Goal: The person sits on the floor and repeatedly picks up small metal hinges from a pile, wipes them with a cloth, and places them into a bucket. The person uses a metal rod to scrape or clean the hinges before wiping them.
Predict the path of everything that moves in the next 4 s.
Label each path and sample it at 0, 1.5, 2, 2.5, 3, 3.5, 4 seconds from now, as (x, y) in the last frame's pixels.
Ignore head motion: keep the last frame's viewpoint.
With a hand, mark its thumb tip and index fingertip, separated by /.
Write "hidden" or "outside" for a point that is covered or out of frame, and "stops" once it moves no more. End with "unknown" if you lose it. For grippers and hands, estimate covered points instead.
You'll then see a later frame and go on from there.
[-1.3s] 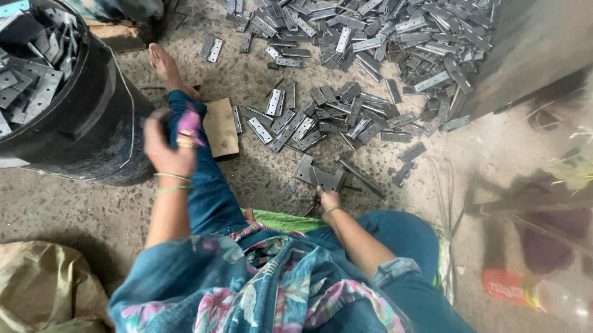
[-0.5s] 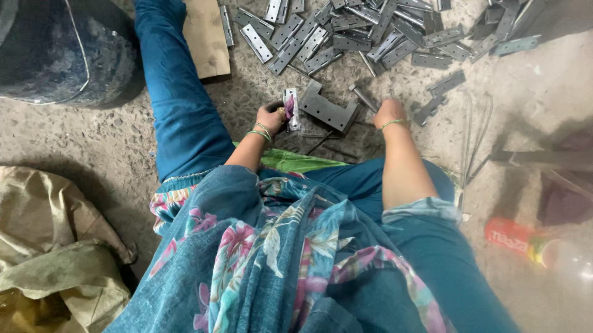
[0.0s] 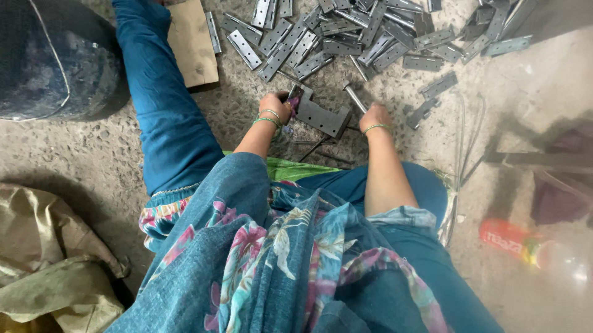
long steel bolt rod: (358, 100) (316, 105) (316, 104) (320, 104) (334, 108) (330, 121) (347, 98)
steel hinge: (294, 99) (303, 108) (304, 108) (302, 110) (302, 106) (300, 111) (307, 105)
left hand: (294, 97)/(293, 87) (302, 121)/(300, 107) (306, 127)/(306, 113) (300, 120)/(290, 110) (295, 122)/(286, 118) (294, 121)/(284, 117) (308, 120)/(303, 110)
right hand: (367, 114)/(373, 106) (326, 115)/(323, 94) (329, 121)/(325, 102) (333, 120)/(336, 109) (338, 125)/(348, 122) (339, 129)/(352, 126) (352, 110)/(365, 110)

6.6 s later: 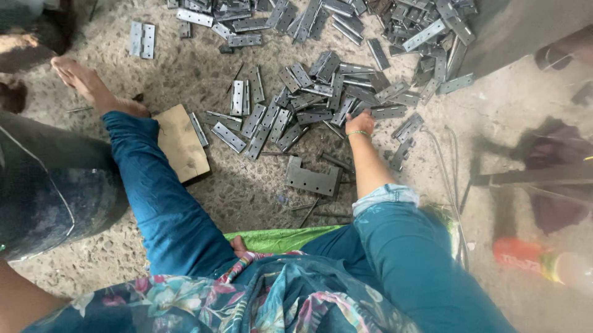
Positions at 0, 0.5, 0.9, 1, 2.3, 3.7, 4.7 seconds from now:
steel hinge: hidden hidden (318, 134) (318, 151) (300, 192) (289, 191) (305, 174)
right hand: (344, 109)/(367, 107) (345, 124)/(348, 122) (334, 141)/(326, 142) (323, 156)/(321, 153) (309, 200)/(304, 195) (329, 176)/(331, 168) (334, 178)/(340, 168)

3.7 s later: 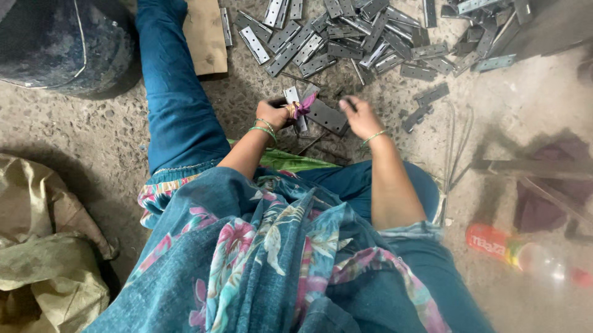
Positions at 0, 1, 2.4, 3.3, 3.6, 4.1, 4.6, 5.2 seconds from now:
long steel bolt rod: (349, 104) (347, 91) (336, 110) (333, 112) (331, 115) (344, 95) (328, 103) (331, 103)
steel hinge: (296, 107) (315, 99) (310, 101) (308, 103) (306, 106) (301, 103) stops
left hand: (300, 106)/(294, 101) (315, 117)/(307, 109) (310, 117)/(296, 107) (300, 112)/(292, 110) (301, 112)/(292, 112) (296, 108)/(287, 109) (295, 110)/(279, 113) (297, 111)/(284, 108)
right hand: (339, 102)/(342, 97) (343, 104)/(351, 98) (342, 123)/(353, 128) (340, 123)/(352, 128) (338, 126)/(351, 127) (350, 114)/(353, 124) (332, 120)/(342, 124) (340, 116)/(351, 123)

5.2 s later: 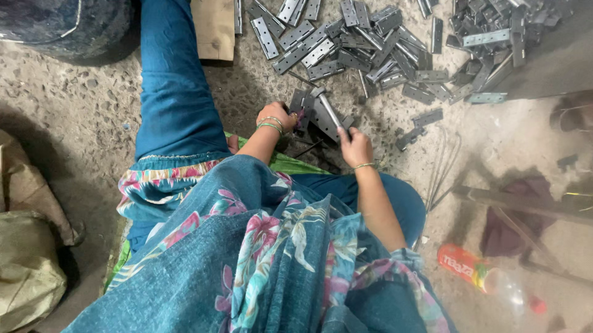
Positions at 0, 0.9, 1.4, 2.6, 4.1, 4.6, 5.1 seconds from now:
long steel bolt rod: (331, 112) (360, 115) (341, 107) (330, 101) (346, 104) (359, 111) (359, 111)
steel hinge: (300, 109) (314, 105) (314, 107) (314, 106) (306, 106) (247, 59) outside
left hand: (297, 115)/(284, 110) (310, 115)/(308, 110) (308, 115)/(307, 109) (309, 116)/(309, 108) (302, 114)/(300, 102) (237, 79)/(243, 58) outside
right hand: (340, 128)/(350, 136) (351, 130)/(351, 131) (338, 128)/(338, 132) (339, 126)/(340, 131) (346, 116)/(355, 125) (405, 121)/(417, 113) (417, 117)/(430, 112)

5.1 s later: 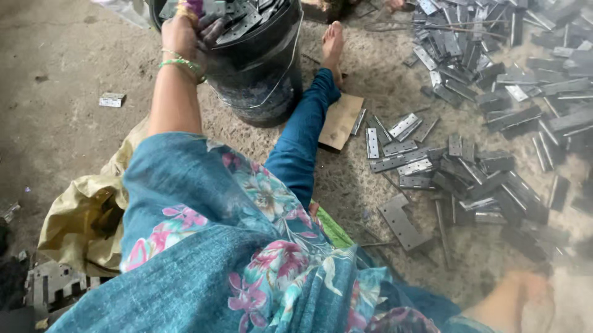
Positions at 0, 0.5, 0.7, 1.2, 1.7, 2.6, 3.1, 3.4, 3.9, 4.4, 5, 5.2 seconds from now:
gray steel hinge: (531, 276) (523, 271) (525, 254) (390, 227) (393, 232) (375, 220) (372, 219) (369, 223) (374, 224) (376, 225) (391, 204) (393, 212)
left hand: (196, 13)/(204, 4) (286, 135)/(289, 123) (309, 163)/(313, 154) (332, 198)/(337, 187) (337, 205)/(344, 194) (377, 204)/(380, 193) (368, 203)/(374, 194) (366, 204)/(374, 195) (368, 209)/(373, 204) (363, 210)/(367, 204) (384, 203)/(395, 196) (386, 215)/(397, 209)
right hand: (514, 273)/(534, 275) (521, 278)/(530, 282) (526, 261)/(525, 259) (404, 227)/(395, 229) (394, 225)/(388, 225) (375, 221)/(376, 218) (375, 221)/(371, 223) (378, 224)/(374, 223) (388, 225)/(391, 226) (388, 231)/(383, 229) (433, 242)/(445, 237) (439, 258)/(444, 253)

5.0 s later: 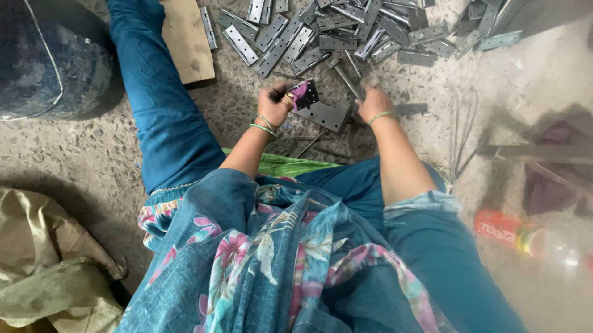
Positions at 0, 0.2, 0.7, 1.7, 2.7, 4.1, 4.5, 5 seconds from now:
long steel bolt rod: (350, 83) (350, 84) (351, 68) (356, 84) (365, 93) (375, 108) stops
gray steel hinge: (302, 94) (308, 101) (306, 100) (308, 101) (278, 76) hidden hidden hidden
dark steel hinge: hidden hidden hidden hidden hidden (333, 97) (318, 106) (304, 122)
left hand: (296, 95)/(301, 81) (305, 105)/(311, 92) (304, 110)/(306, 94) (308, 110)/(311, 94) (257, 80)/(256, 65) (79, 69)/(25, 53) (267, 125)/(262, 97) (299, 124)/(295, 99)
right hand: (355, 99)/(362, 86) (367, 108)/(368, 101) (354, 85)/(357, 93) (345, 114)/(341, 118) (376, 83)/(387, 80) (339, 95)/(337, 101) (324, 111)/(323, 115) (309, 113)/(314, 100)

